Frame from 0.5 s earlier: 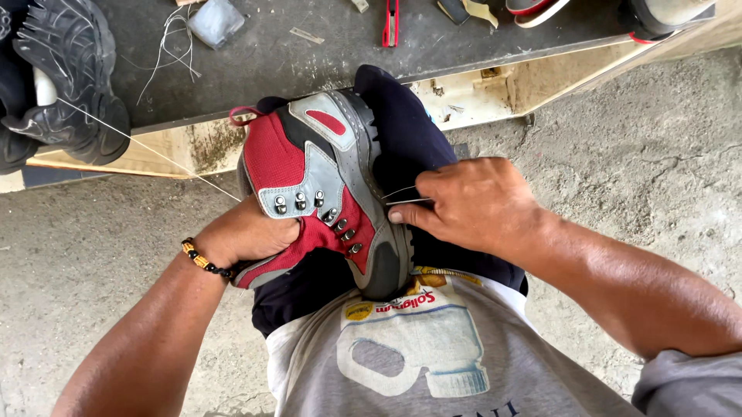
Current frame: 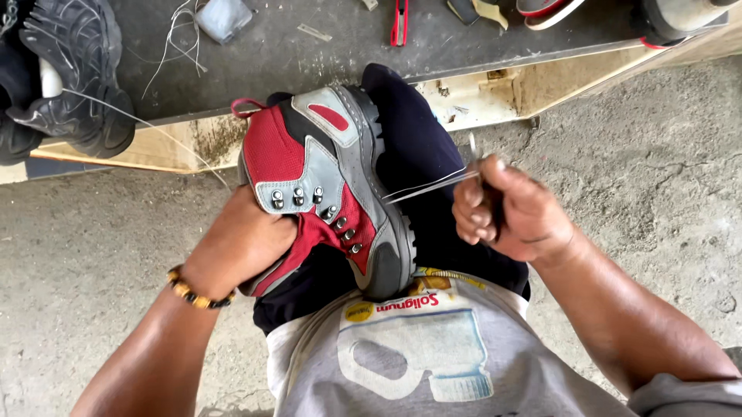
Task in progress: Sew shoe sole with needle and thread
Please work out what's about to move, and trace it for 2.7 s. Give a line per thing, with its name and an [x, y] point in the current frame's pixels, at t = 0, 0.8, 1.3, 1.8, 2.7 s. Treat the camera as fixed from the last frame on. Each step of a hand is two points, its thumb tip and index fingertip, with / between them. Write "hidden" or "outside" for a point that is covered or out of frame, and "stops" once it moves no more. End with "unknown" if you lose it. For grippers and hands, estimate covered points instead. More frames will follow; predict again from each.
stitching awl: [488, 191] [450, 195] [700, 185] [507, 197] [468, 201]
white sewing thread: [429, 186] [408, 195] [495, 154] [430, 188] [424, 191]
left hand: [294, 229]/[283, 225] [171, 191]/[184, 195] [253, 227]/[269, 221] [270, 225]/[274, 214] [209, 183]/[187, 168]
right hand: [488, 174]/[464, 208] [442, 198]/[426, 192] outside [540, 179]/[536, 154] [462, 212]/[444, 195]

